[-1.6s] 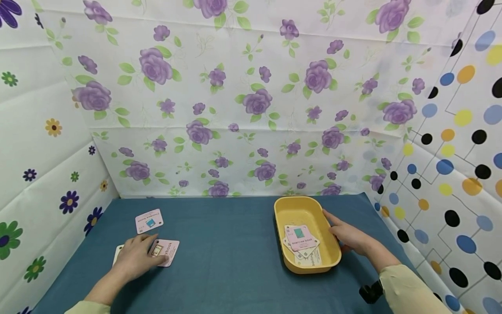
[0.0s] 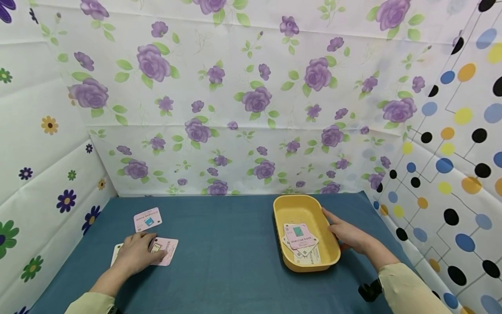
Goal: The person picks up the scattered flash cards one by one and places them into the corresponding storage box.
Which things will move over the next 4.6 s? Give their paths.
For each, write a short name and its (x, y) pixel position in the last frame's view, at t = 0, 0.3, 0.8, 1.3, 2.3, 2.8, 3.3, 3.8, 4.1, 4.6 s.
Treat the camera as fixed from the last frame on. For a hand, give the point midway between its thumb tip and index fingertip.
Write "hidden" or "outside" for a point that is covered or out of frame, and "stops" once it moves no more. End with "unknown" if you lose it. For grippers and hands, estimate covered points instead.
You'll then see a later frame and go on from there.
pink storybook flash card: (162, 251) (162, 251) (160, 250) (160, 251) (170, 244) (176, 239) (180, 237) (188, 232) (192, 232) (201, 229)
left hand: (161, 240) (160, 240) (155, 236) (155, 236) (166, 230) (171, 226) (176, 223) (182, 218) (186, 217) (193, 215)

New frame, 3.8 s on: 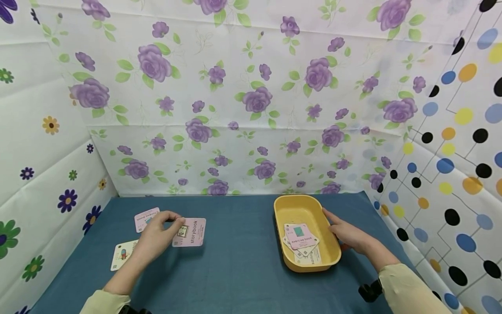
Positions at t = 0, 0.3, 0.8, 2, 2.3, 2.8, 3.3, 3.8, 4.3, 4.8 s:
pink storybook flash card: (189, 232) (192, 232) (201, 229) (225, 229) (232, 227) (243, 224) (254, 224) (265, 225) (276, 225) (288, 227)
left hand: (183, 218) (186, 217) (194, 215) (217, 215) (224, 213) (234, 211) (245, 210) (256, 211) (267, 211) (279, 213)

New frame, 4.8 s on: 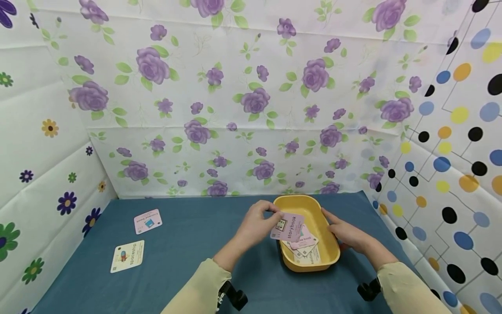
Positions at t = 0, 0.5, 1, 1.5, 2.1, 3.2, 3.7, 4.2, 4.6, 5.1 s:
pink storybook flash card: (287, 227) (294, 230) (299, 234) (302, 239) (305, 241) (309, 242) (309, 242) (301, 245) stops
left hand: (278, 213) (286, 216) (290, 220) (294, 224) (299, 225) (303, 227) (303, 227) (302, 220) (302, 217) (302, 215)

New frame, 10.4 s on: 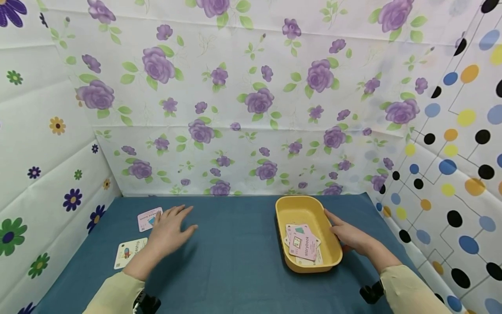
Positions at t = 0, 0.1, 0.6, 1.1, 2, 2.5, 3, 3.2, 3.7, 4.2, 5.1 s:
left hand: (194, 215) (191, 215) (178, 216) (164, 216) (155, 221) (155, 221) (150, 217) stops

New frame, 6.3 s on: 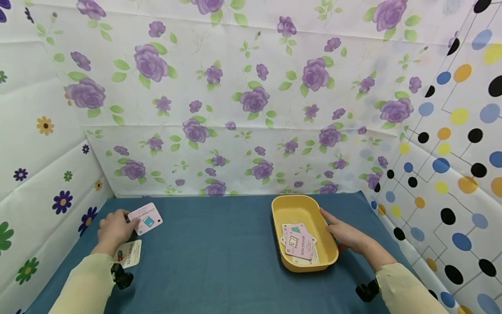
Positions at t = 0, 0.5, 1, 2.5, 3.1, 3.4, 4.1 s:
pink flash card with blue book picture: (145, 219) (144, 215) (140, 209) (146, 198) (155, 196) (162, 196) (179, 197)
left hand: (133, 216) (130, 212) (125, 206) (130, 198) (140, 196) (147, 196) (164, 198)

